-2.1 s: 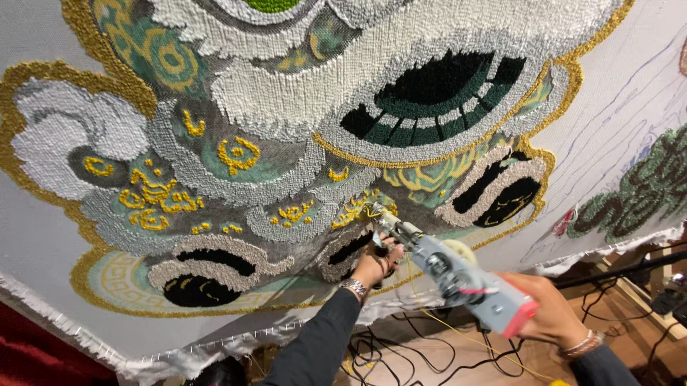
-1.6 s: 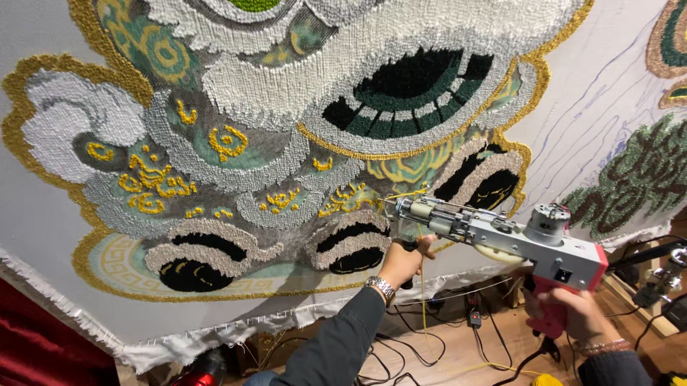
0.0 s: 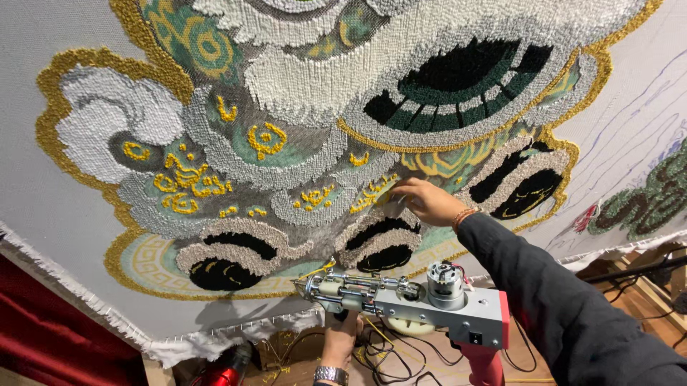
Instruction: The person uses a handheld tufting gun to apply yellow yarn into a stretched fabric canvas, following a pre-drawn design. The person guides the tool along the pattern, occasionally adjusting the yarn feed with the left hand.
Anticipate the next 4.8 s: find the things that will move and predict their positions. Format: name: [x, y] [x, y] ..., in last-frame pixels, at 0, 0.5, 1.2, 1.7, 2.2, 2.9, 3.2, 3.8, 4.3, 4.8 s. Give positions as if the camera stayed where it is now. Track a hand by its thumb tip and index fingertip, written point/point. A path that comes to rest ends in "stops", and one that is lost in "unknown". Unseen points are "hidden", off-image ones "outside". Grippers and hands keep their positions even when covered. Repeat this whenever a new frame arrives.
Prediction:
grey and pink tufting gun: [427, 303] [434, 295] [381, 217] [420, 251] [412, 265] [445, 220] [461, 225] [485, 247] [483, 256] [464, 268]
yellow yarn strand: [378, 335] [378, 335] [559, 311] [622, 168] [559, 252] [475, 363] [475, 363] [475, 363] [358, 243] [424, 215]
left hand: [355, 308]/[361, 326] [359, 292]/[361, 302] [330, 258]/[331, 261] [363, 272]/[364, 281] [350, 281]/[346, 284] [374, 247]/[380, 252] [387, 258]/[386, 279] [407, 264]/[402, 255] [358, 209]/[358, 209] [431, 185]/[432, 181]
right hand: [406, 207]/[392, 193] [409, 237]/[398, 222] [656, 245]/[660, 247] outside/[676, 36] unknown

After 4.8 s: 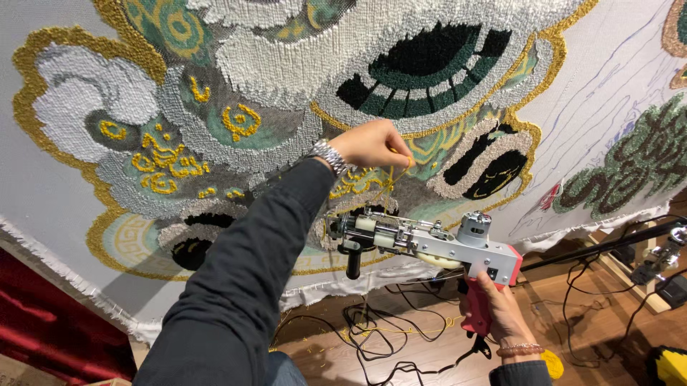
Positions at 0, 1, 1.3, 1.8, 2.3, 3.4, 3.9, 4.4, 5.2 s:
grey and pink tufting gun: [442, 247] [442, 247] [443, 246] [440, 238] [451, 226] [473, 238] [467, 233] [462, 228] [446, 215]
yellow yarn strand: [391, 182] [417, 165] [422, 167] [390, 279] stops
left hand: [407, 163]/[409, 160] [438, 132]/[438, 128] [439, 131]/[439, 128] [416, 154]/[427, 133] [326, 191]/[351, 192] [402, 240]/[405, 242] [398, 237]/[394, 244] [393, 233]/[391, 240] [386, 220]/[380, 229]
right hand: [481, 273]/[468, 279] [479, 272]/[465, 273] [480, 273]/[466, 274] [481, 266]/[466, 267] [495, 252]/[469, 262] [519, 267]/[491, 274] [501, 261]/[485, 271] [494, 256]/[480, 266] [467, 242]/[461, 253]

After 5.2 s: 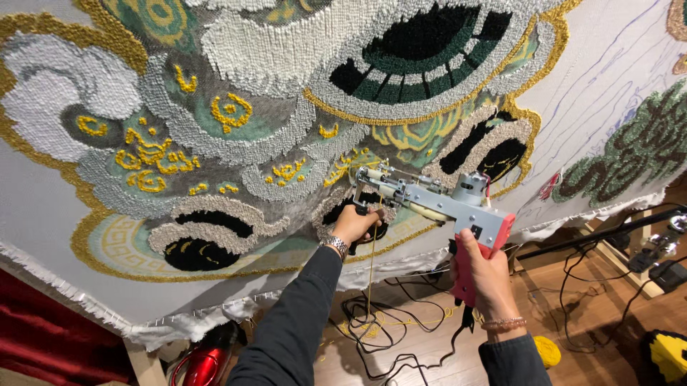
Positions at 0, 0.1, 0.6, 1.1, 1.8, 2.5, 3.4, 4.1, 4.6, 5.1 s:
grey and pink tufting gun: [442, 206] [439, 201] [427, 198] [426, 200] [432, 204] [468, 214] [449, 208] [424, 206] [426, 208] [443, 209]
left hand: [381, 212]/[375, 221] [380, 209]/[374, 218] [366, 200]/[361, 208] [362, 198]/[355, 206] [373, 203]/[364, 197] [400, 217]/[397, 220] [382, 222]/[383, 225] [364, 204]/[360, 208] [366, 203]/[366, 207] [380, 211]/[383, 193]
right hand: [464, 233]/[458, 245] [458, 232]/[455, 242] [430, 234]/[436, 243] [430, 238]/[433, 247] [444, 247]/[433, 241] [488, 260]/[467, 254] [472, 252]/[450, 250] [429, 251]/[421, 250] [431, 252]/[422, 251] [460, 254]/[446, 250]

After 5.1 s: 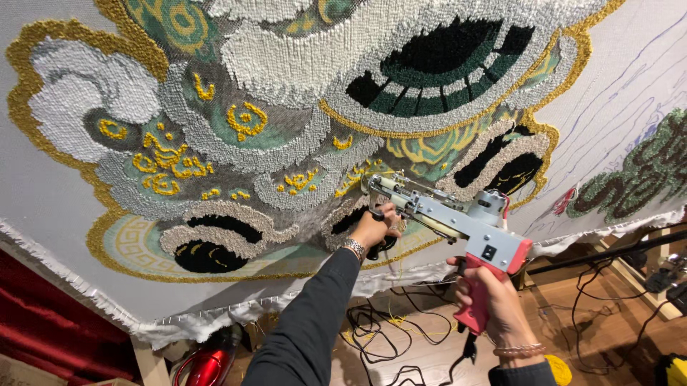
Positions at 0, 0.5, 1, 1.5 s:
grey and pink tufting gun: [456, 222] [480, 227] [481, 232] [466, 229]
left hand: [391, 221]/[395, 202] [420, 221]/[414, 217] [415, 226]/[412, 226] [401, 234]/[400, 238]
right hand: [473, 270]/[458, 264] [498, 281]/[476, 270] [502, 290]/[479, 279] [485, 282]/[463, 274]

